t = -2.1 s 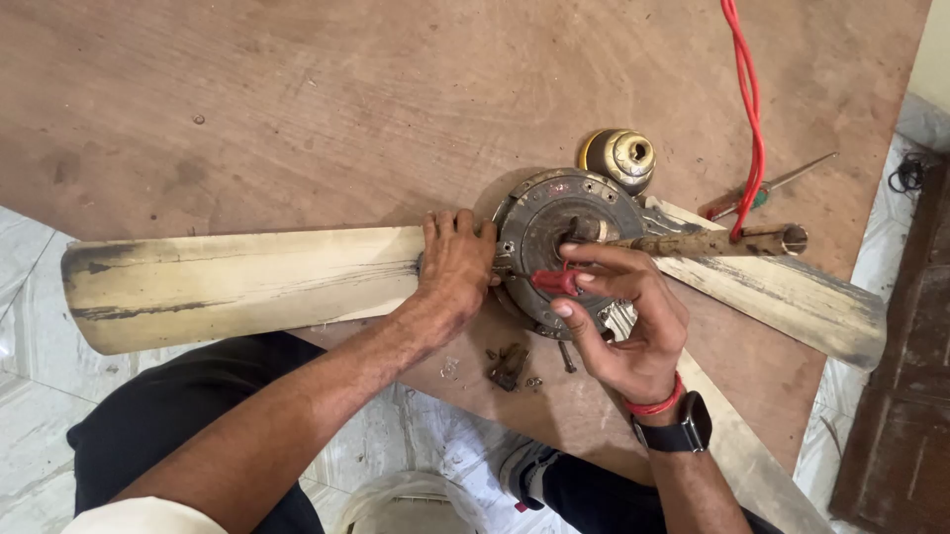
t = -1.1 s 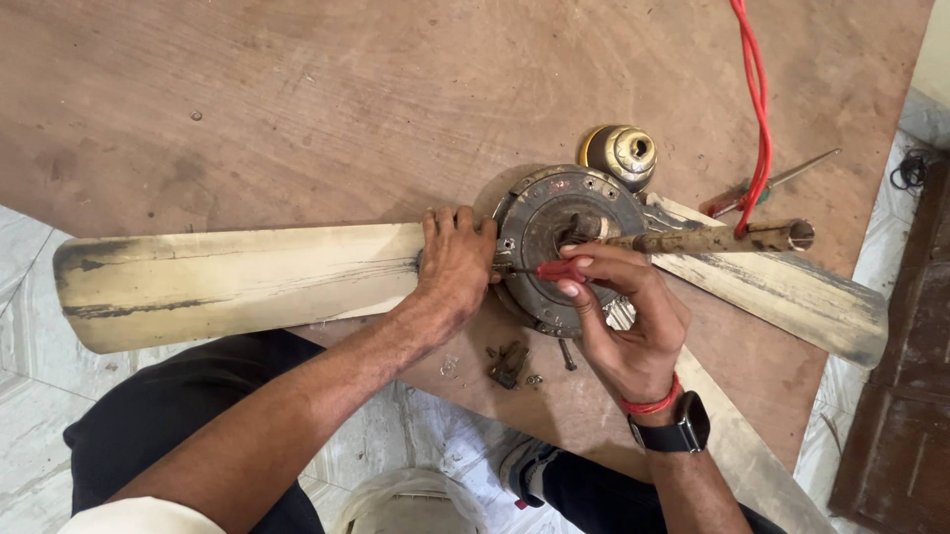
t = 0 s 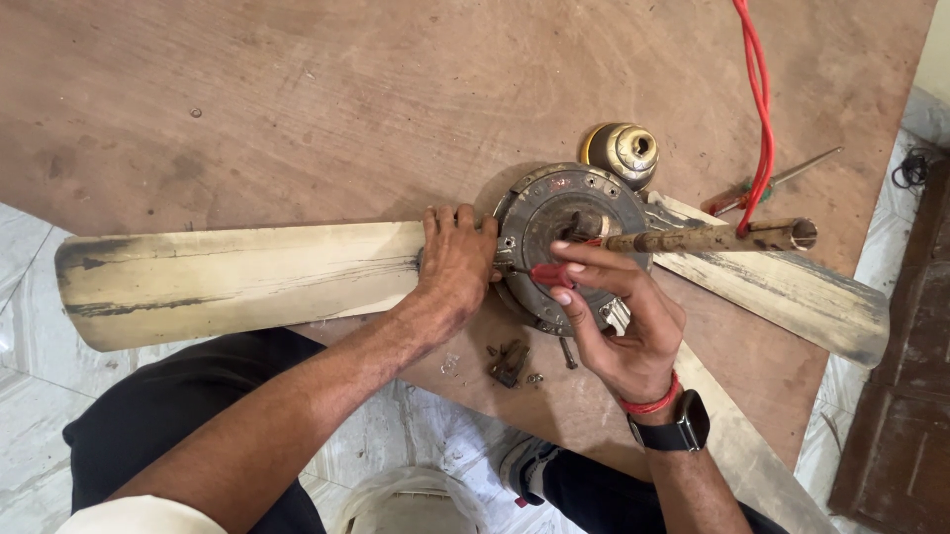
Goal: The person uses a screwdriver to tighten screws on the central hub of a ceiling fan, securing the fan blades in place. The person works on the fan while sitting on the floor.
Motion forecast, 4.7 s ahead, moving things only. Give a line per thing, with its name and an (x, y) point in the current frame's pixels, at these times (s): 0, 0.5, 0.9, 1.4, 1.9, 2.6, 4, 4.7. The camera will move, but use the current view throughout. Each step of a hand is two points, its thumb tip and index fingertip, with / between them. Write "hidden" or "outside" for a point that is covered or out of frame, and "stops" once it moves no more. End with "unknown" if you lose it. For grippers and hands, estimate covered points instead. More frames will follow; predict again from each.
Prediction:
red-handled screwdriver: (546, 274) (543, 277) (542, 281) (542, 282) (577, 290) (566, 378) (616, 314) hidden
left hand: (496, 276)/(483, 225) (495, 273)/(485, 225) (497, 273)/(486, 223) (497, 276)/(484, 223) (499, 270)/(486, 218) (498, 273)/(485, 220) (482, 273)/(500, 221) (470, 279)/(498, 221)
right hand: (557, 288)/(579, 274) (550, 293)/(574, 285) (539, 300)/(569, 292) (537, 297)/(572, 294) (601, 278)/(617, 258) (555, 389)/(556, 365) (599, 310)/(592, 299) (594, 340)/(647, 299)

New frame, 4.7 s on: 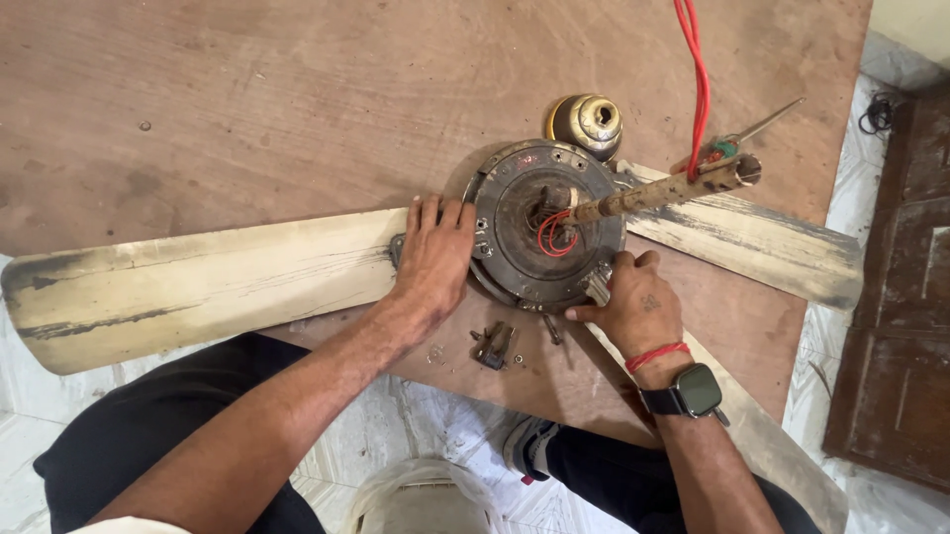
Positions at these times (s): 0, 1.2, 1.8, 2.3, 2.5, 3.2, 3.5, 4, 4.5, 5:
red-handled screwdriver: hidden hidden (522, 276) (508, 238) (508, 234) (505, 240) (504, 239) (512, 233) (527, 236) (526, 220)
left hand: (443, 268)/(465, 207) (439, 264)/(467, 206) (457, 266)/(465, 220) (458, 264)/(469, 233) (459, 264)/(467, 238) (460, 261)/(467, 236) (462, 258)/(469, 231) (464, 252)/(475, 224) stops
right hand: (571, 318)/(620, 272) (571, 311)/(612, 281) (492, 268)/(491, 254) (492, 234)/(486, 217) (491, 233)/(485, 217) (489, 238)/(484, 220) (482, 234)/(486, 217) (490, 237)/(488, 215) (524, 237)/(532, 199) (527, 215)/(544, 195)

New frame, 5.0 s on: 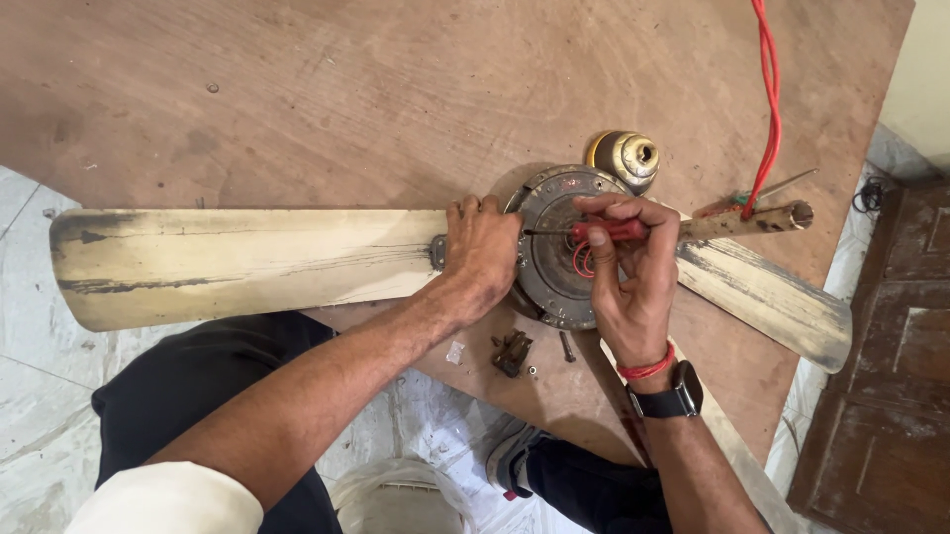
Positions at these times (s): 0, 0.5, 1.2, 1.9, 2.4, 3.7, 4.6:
red-handled screwdriver: (591, 233) (589, 230) (587, 231) (586, 231) (577, 229) (573, 223) (572, 223)
right hand: (591, 228)/(614, 211) (590, 224)/(610, 210) (575, 229)/(596, 211) (575, 229)/(597, 211) (574, 231)/(591, 187) (589, 233)/(611, 217) (587, 233)/(610, 223)

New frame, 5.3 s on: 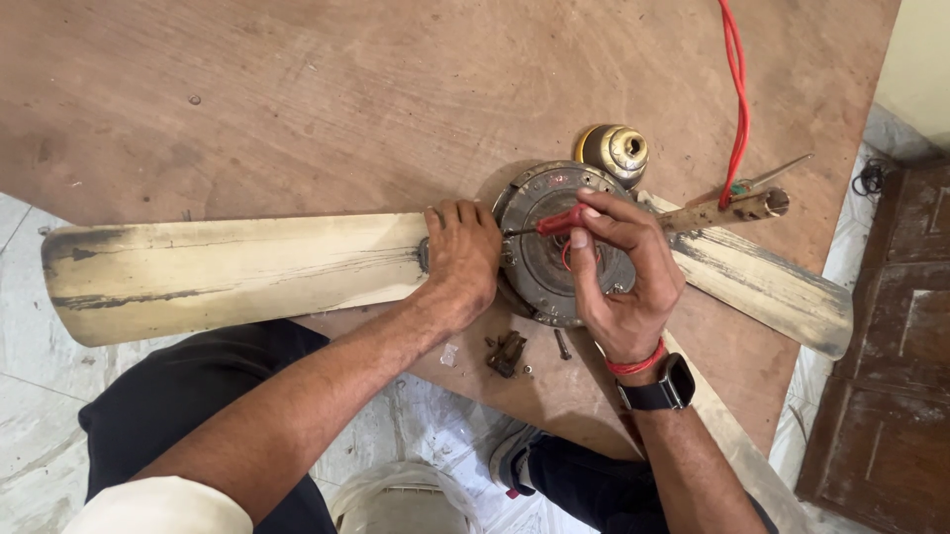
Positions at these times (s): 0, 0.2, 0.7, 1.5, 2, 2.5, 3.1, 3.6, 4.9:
left hand: (464, 274)/(470, 211) (466, 285)/(469, 205) (463, 295)/(470, 206) (464, 287)/(470, 205) stops

